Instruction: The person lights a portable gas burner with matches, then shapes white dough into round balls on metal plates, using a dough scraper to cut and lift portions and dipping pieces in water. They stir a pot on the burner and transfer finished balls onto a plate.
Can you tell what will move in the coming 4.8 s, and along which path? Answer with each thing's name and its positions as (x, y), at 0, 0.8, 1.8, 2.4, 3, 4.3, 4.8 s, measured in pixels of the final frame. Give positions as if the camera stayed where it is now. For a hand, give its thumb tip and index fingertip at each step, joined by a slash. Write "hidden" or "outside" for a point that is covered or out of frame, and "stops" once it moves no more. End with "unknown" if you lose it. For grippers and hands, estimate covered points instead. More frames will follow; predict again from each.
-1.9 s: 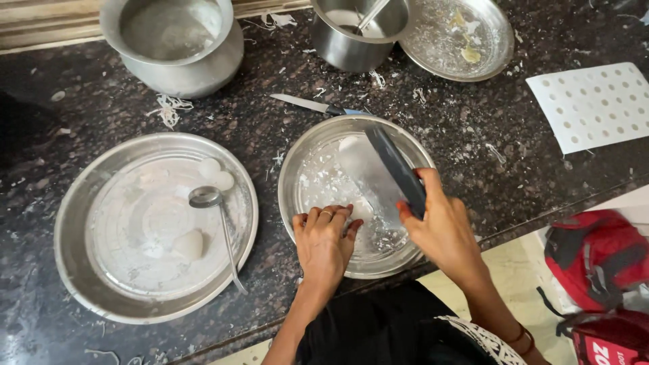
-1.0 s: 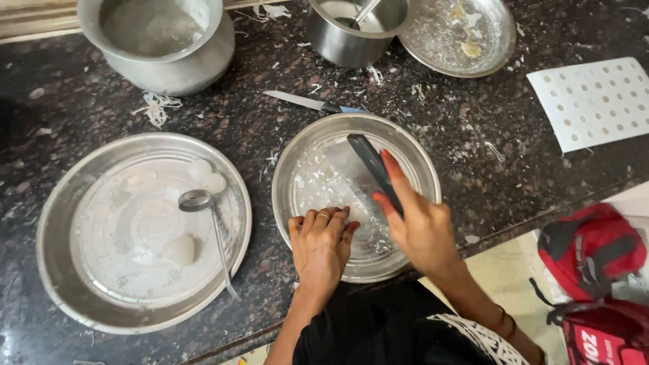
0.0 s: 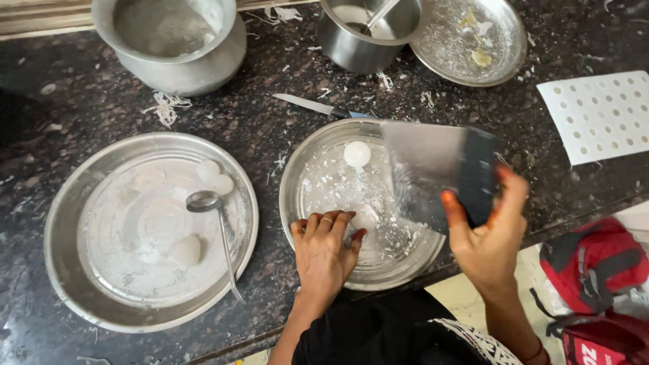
steel dough scraper with black handle: (438, 176) (397, 193) (377, 191) (380, 189) (384, 186) (433, 167) (402, 182)
right hand: (445, 196)/(482, 165) (418, 206)/(439, 169) (395, 210)/(410, 150) (397, 206)/(415, 144) (403, 202)/(422, 139) (431, 179)/(474, 114) (405, 207)/(425, 148)

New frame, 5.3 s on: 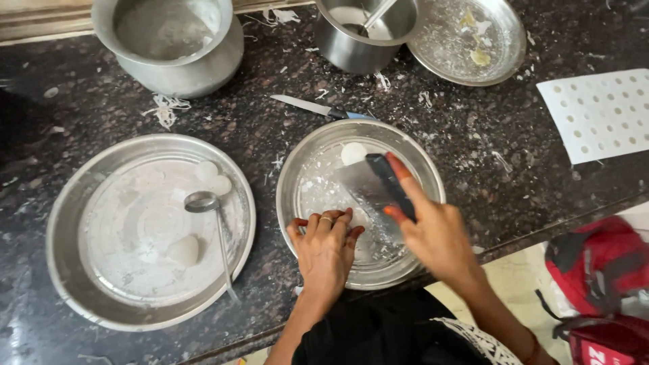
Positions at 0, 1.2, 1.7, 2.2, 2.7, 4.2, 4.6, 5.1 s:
steel dough scraper with black handle: (376, 193) (511, 178) (527, 184) (466, 177) (432, 170) (457, 140) (487, 121) (468, 128)
white dough piece: (356, 217) (370, 217) (395, 213) (400, 209) stops
left hand: (360, 229)/(350, 212) (379, 232)/(363, 204) (393, 230)/(398, 198) (402, 223)/(393, 199) (399, 222)/(399, 194) (404, 220)/(395, 200) stops
right hand: (394, 212)/(404, 156) (507, 188)/(573, 130) (526, 190)/(578, 137) (471, 193)/(508, 131) (442, 187)/(457, 124) (454, 166)/(492, 100) (479, 146)/(538, 75) (461, 152)/(501, 82)

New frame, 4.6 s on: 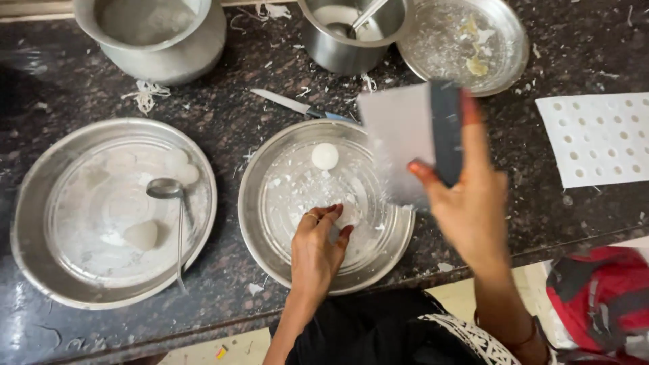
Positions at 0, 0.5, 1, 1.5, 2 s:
steel dough scraper with black handle: (411, 142) (402, 147) (378, 157) (390, 150) (397, 139)
right hand: (407, 167)/(456, 99) (396, 170)/(434, 102) (387, 182)/(415, 116) (389, 177)/(423, 112) (388, 170)/(435, 97)

